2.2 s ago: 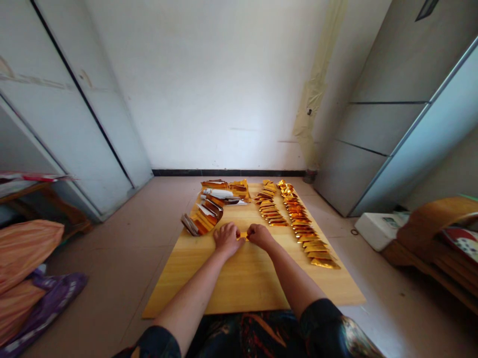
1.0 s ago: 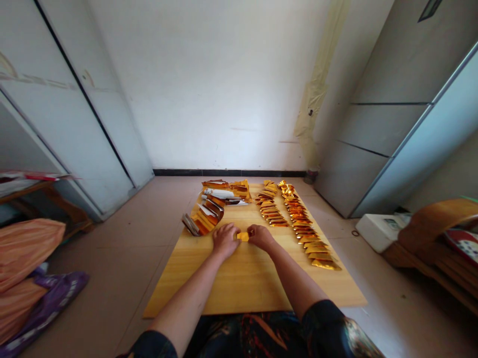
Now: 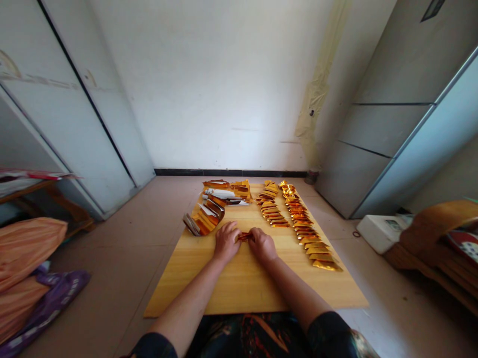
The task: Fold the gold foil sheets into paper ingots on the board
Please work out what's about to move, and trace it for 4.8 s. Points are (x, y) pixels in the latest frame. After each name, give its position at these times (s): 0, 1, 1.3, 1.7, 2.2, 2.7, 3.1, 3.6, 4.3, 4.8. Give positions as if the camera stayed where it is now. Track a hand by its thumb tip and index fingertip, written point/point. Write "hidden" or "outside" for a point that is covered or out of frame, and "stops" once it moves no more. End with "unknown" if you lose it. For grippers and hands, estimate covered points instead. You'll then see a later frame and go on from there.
left hand: (238, 240)/(241, 237) (241, 244)/(242, 245) (241, 239)/(241, 243) (241, 238)/(240, 241) (241, 238)/(239, 240) (241, 238)/(239, 240) (247, 238)/(247, 241) (245, 246)/(249, 245) stops
right hand: (252, 239)/(249, 237) (258, 244)/(255, 246) (259, 240)/(257, 242) (261, 238)/(262, 239) (263, 240)/(263, 238) (264, 240)/(264, 234) (264, 235)/(262, 237) (258, 235)/(256, 234) (247, 243)/(256, 232) (260, 243)/(261, 238)

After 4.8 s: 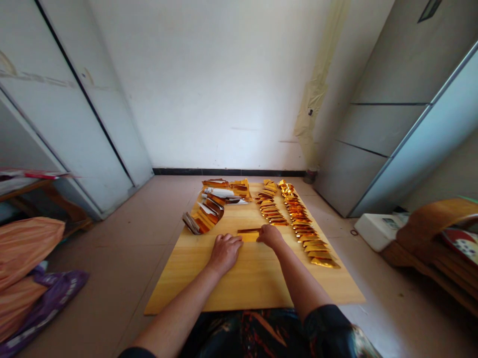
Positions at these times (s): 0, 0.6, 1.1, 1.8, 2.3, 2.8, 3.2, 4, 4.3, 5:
left hand: (238, 247)/(245, 245) (236, 247)/(245, 244) (237, 246)/(245, 243) (234, 246)/(245, 238) (236, 248)/(245, 245) (237, 249)/(245, 246) (239, 255)/(245, 257) (238, 253)/(245, 249) (238, 252)/(244, 251) (231, 247)/(235, 249)
right hand: (259, 241)/(260, 236) (253, 232)/(250, 232) (247, 239)/(249, 232) (259, 239)/(257, 239) (257, 245)/(258, 247) (261, 238)/(257, 237) (261, 242)/(258, 241) (263, 246)/(256, 239) (263, 246)/(255, 242) (256, 248)/(255, 249)

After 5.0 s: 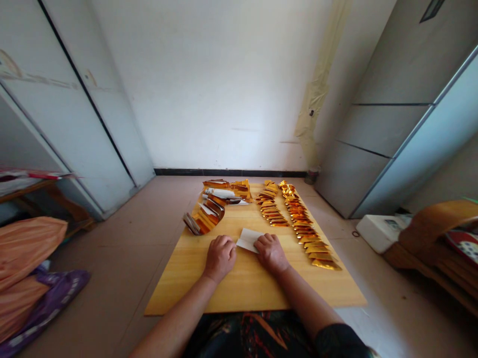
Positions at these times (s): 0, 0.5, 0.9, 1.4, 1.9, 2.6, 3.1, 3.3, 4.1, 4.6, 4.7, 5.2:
gold foil sheet with white back: (249, 241) (249, 243) (251, 246) (252, 246) (251, 245) (248, 250) (247, 250) (247, 250) (248, 250) (250, 250) stops
left hand: (232, 248)/(236, 250) (241, 256)/(249, 251) (242, 256)/(248, 252) (249, 265)/(253, 251) (249, 266)/(252, 251) (248, 268)/(252, 252) (246, 269)/(245, 252) (246, 269)/(246, 254) (246, 270)/(247, 250) stops
right hand: (256, 249)/(256, 250) (256, 250)/(256, 252) (258, 264)/(257, 254) (262, 244)/(258, 233) (258, 239)/(255, 232) (251, 247)/(247, 243) (250, 248)/(247, 244) (250, 248)/(247, 244) (251, 248)/(247, 245) (256, 253)/(255, 247) (257, 254)/(257, 247) (266, 245)/(263, 241)

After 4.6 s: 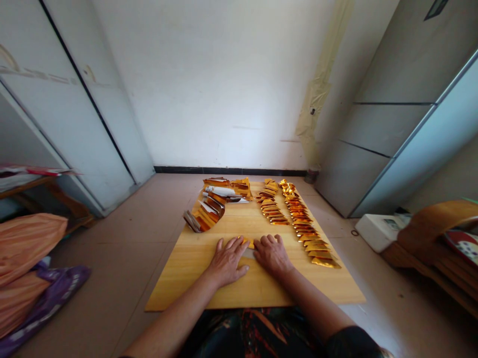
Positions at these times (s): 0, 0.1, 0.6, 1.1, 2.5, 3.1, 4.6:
left hand: (245, 268)/(249, 244) (245, 267)/(249, 246) (245, 268)/(250, 246) (246, 269)/(249, 244) (247, 267)/(249, 246) (243, 251)/(251, 247) (250, 254)/(249, 255)
right hand: (255, 251)/(255, 245) (256, 251)/(256, 245) (265, 243)/(262, 238) (251, 237)/(248, 237) (272, 241)/(269, 239) (262, 256)/(256, 253) (257, 253)/(256, 253)

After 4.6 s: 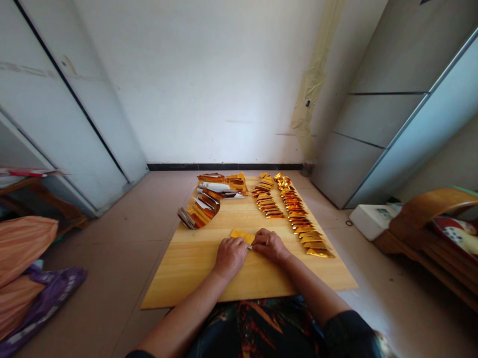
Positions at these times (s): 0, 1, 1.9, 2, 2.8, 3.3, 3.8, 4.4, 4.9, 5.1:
right hand: (253, 246)/(252, 247) (253, 243)/(253, 244) (254, 245)/(254, 243) (256, 245)/(254, 243) (251, 243)/(254, 240) (251, 244)/(250, 248) (244, 247)/(241, 246) (246, 247)/(241, 248) stops

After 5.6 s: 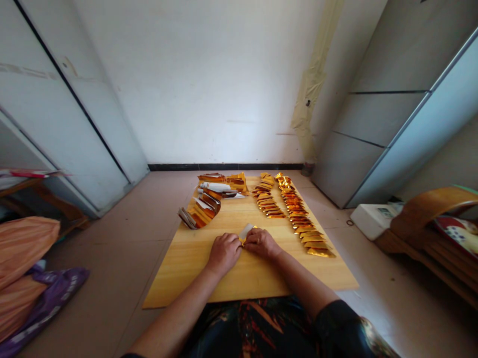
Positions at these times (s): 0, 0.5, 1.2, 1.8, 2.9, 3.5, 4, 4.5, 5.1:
left hand: (239, 247)/(241, 248) (239, 246)/(241, 248) (237, 249)/(243, 245) (235, 251)/(245, 245) (237, 250)/(244, 247) (239, 233)/(242, 234) (241, 232)/(242, 236) (248, 236)/(245, 237) (244, 236)/(245, 237)
right hand: (244, 245)/(245, 248) (247, 244)/(247, 247) (249, 239)/(249, 243) (249, 240)/(249, 242) (254, 240)/(249, 240) (253, 232)/(249, 237) (255, 239)/(252, 238) (255, 237)/(256, 240) (258, 233)/(257, 236)

